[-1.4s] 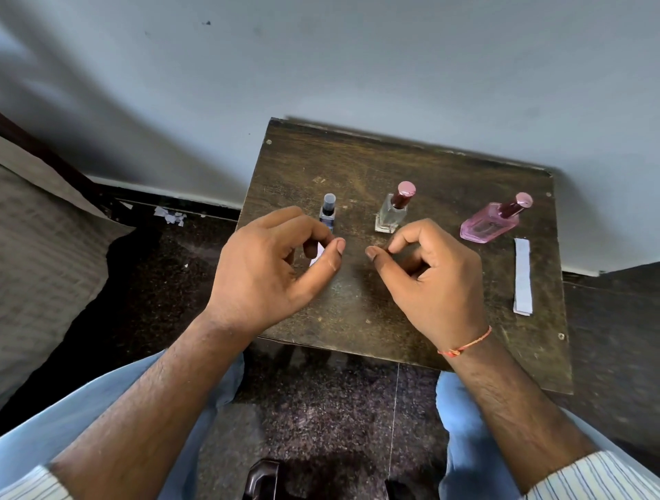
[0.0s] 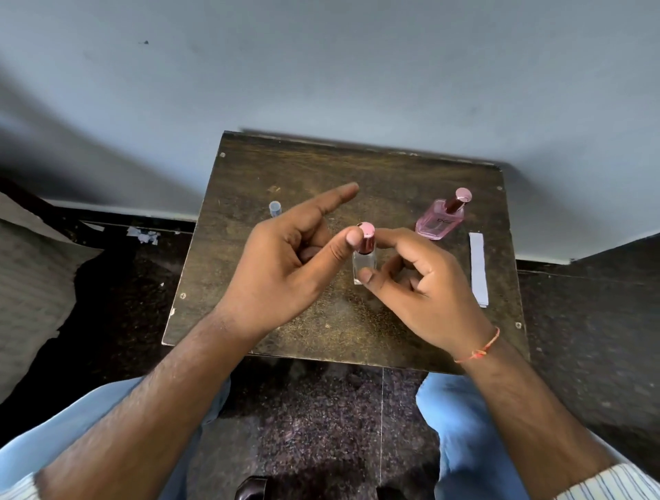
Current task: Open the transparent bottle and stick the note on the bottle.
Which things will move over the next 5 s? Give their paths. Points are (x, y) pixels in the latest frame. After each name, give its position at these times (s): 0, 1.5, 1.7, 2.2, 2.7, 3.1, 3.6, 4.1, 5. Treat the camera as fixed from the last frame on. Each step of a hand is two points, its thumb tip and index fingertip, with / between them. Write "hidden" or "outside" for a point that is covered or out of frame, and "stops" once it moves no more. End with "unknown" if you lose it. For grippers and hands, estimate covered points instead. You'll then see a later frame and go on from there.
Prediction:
clear glass perfume bottle: (364, 266) (364, 220) stops
shiny pink bottle cap: (366, 236) (329, 315) (330, 314) (337, 315) stops
stack of white paper strips: (478, 269) (478, 269) (478, 269) (478, 269) (478, 269) (525, 264) (528, 266) (457, 286) (412, 256)
left hand: (351, 230)/(346, 182) (335, 323)/(343, 300) (334, 330)/(342, 301) (373, 305)/(366, 281) (410, 282)/(401, 287) (418, 281)/(408, 288) (413, 272)/(400, 289) (410, 283)/(407, 277) (363, 259)/(355, 257)
right hand: (364, 272)/(364, 239) (365, 229)/(371, 202) (362, 229)/(369, 200) (404, 233)/(417, 262) (468, 272)/(506, 238) (507, 262)/(519, 246) (520, 257)/(534, 243) (451, 291)/(449, 263) (419, 268)/(414, 249)

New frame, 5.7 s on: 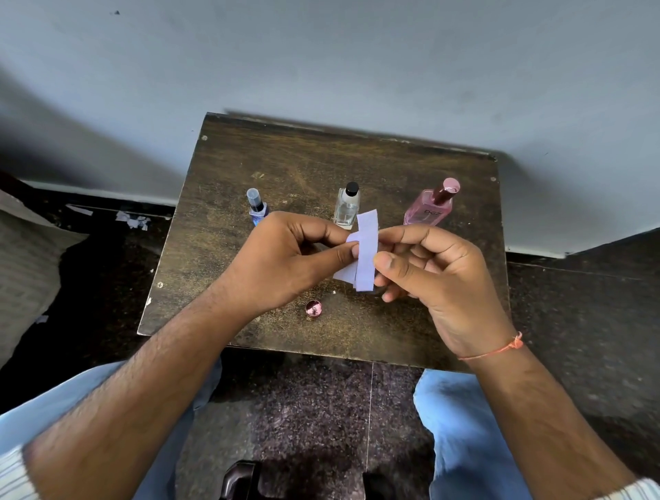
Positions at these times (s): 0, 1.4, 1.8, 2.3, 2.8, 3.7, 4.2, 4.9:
stack of white paper strips: (365, 252) (384, 269) (379, 288) (367, 290) (380, 298) (477, 255) (484, 257) (488, 270)
single white paper strip: hidden hidden hidden hidden hidden (346, 231) (362, 238) (349, 270)
left hand: (354, 247)/(361, 246) (355, 254)/(361, 230) (354, 252)/(365, 235) (358, 252)/(369, 240) (353, 245)/(363, 233) (345, 225)/(359, 218) (355, 242)/(375, 227) (356, 256)/(382, 226)
right hand: (377, 263)/(379, 242) (382, 268)/(370, 258) (370, 277)/(367, 267) (366, 276)/(367, 275) (375, 274)/(376, 278) (468, 249)/(463, 249) (486, 249)/(488, 243) (490, 251)/(506, 246)

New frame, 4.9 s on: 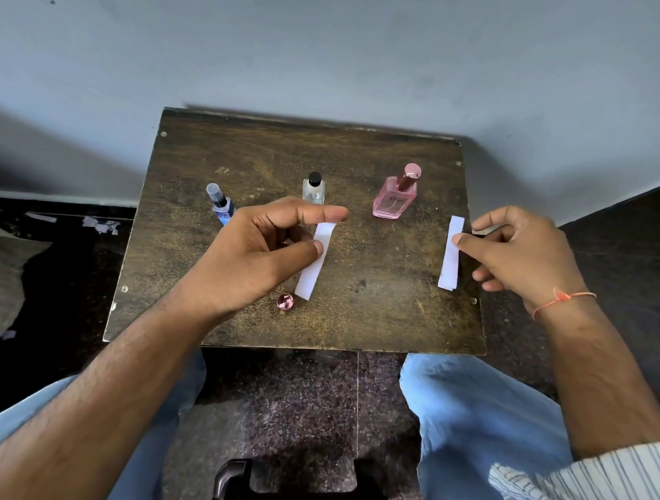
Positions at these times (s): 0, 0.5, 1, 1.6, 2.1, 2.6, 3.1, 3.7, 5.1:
clear glass perfume bottle: (313, 192) (313, 192) (313, 192) (304, 199) (326, 215) (361, 224) (345, 241) hidden hidden
stack of white paper strips: (452, 253) (436, 248) stops
single white paper strip: (315, 261) (307, 244) (284, 256) (261, 250) (267, 241) (276, 243) (278, 241) (297, 249) (296, 250)
left hand: (321, 246)/(345, 214) (313, 248)/(331, 208) (300, 257)/(310, 195) (282, 257)/(283, 192) (287, 246)/(286, 201) (293, 247)/(289, 191) (292, 253)/(283, 184) (307, 263)/(301, 189) (306, 263)/(302, 190)
right hand: (457, 234)/(471, 228) (361, 266)/(368, 256) (327, 242)/(338, 201) (310, 213)/(317, 184) (347, 213)/(307, 189) (368, 213)/(330, 220) (368, 175)/(336, 240) (317, 188)/(359, 251) (325, 193)/(355, 250)

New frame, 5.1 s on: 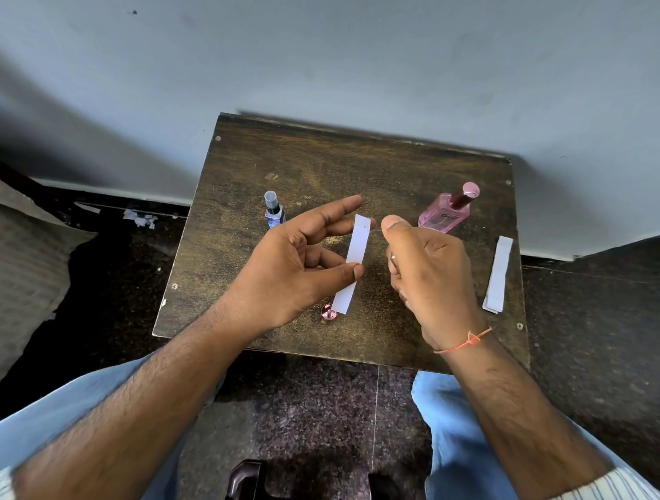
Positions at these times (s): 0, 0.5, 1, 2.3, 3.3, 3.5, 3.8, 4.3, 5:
clear glass perfume bottle: hidden (402, 247) (400, 241) (382, 243) (400, 259) (404, 263) (406, 263) (380, 250) (362, 219)
shiny pink bottle cap: (329, 312) (329, 312) (329, 312) (331, 304) (370, 219) (377, 229) (377, 229) (366, 217) (364, 198)
left hand: (355, 276)/(356, 202) (351, 269)/(348, 201) (335, 250)/(334, 210) (335, 319)/(346, 293) (367, 235)/(366, 208) (375, 244)/(378, 216) (375, 244)/(380, 220) (359, 251)/(361, 217) (339, 293)/(345, 249)
right hand: (385, 209)/(404, 266) (361, 243)/(371, 254) (362, 243)/(372, 252) (356, 248)/(369, 265) (377, 258)/(378, 245) (376, 258)/(376, 236) (379, 256)/(378, 230) (365, 248)/(369, 205) (353, 229)/(362, 203)

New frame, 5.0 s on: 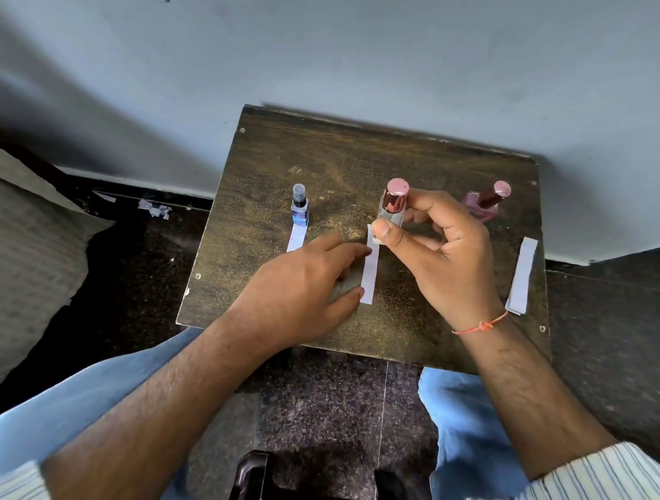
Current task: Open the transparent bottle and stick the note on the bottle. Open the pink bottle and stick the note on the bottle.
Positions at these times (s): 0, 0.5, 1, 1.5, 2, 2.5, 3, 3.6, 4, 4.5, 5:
pink glass perfume bottle: (478, 208) (478, 208) (478, 208) (478, 208) (478, 208) (478, 208) (478, 208) (459, 226) (433, 253) (423, 276) (429, 269)
shiny pink bottle cap: (496, 193) (496, 193) (496, 193) (496, 193) (496, 193) (496, 193) (496, 193) (479, 194) (443, 214) (420, 232) (391, 205)
left hand: (363, 289)/(369, 245) (366, 291)/(378, 246) (363, 290)/(375, 247) (364, 290)/(377, 246) (363, 280)/(381, 247) (410, 287)/(412, 270) (444, 299)/(446, 283) (412, 262)/(416, 264) (405, 229)/(405, 194) (416, 248)/(425, 226) (389, 229)/(399, 214)
right hand: (381, 225)/(391, 198) (387, 220)/(396, 192) (382, 224)/(390, 195) (383, 228)/(389, 196) (381, 245)/(406, 185) (433, 238)/(432, 237) (480, 230)/(508, 200) (463, 224)/(474, 202) (436, 254)/(441, 224) (419, 273)/(419, 245) (428, 271)/(427, 238)

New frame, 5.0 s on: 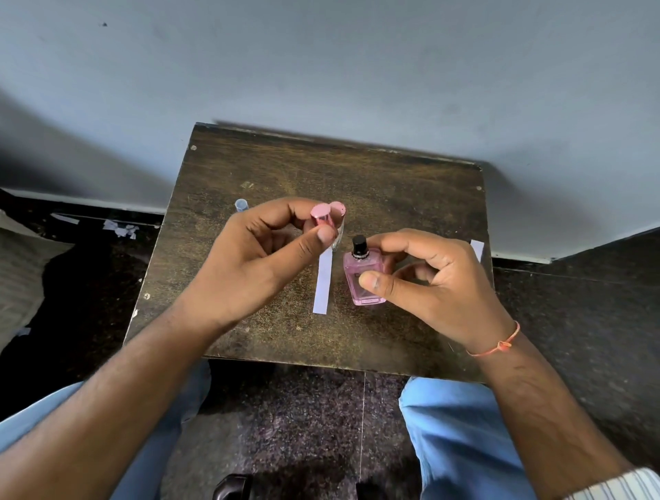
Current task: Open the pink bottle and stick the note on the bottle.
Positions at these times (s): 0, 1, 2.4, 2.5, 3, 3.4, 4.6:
stack of white paper strips: (476, 250) hidden (485, 268) (471, 269) (408, 296) (384, 285) (377, 320)
pink glass perfume bottle: (364, 276) (392, 233) (414, 233) stops
shiny pink bottle cap: (323, 216) hidden hidden hidden hidden hidden (303, 286)
left hand: (324, 240)/(336, 224) (350, 298)/(341, 284) (413, 301)/(404, 311) (414, 301)/(402, 314) (378, 295)/(382, 300) (372, 302)/(369, 306) (353, 280)/(365, 242)
right hand: (367, 278)/(364, 246) (394, 242)/(403, 211) (480, 263)/(494, 242) (468, 266)/(477, 241) (413, 292)/(413, 269) (392, 283)/(384, 260) (365, 316)/(360, 300)

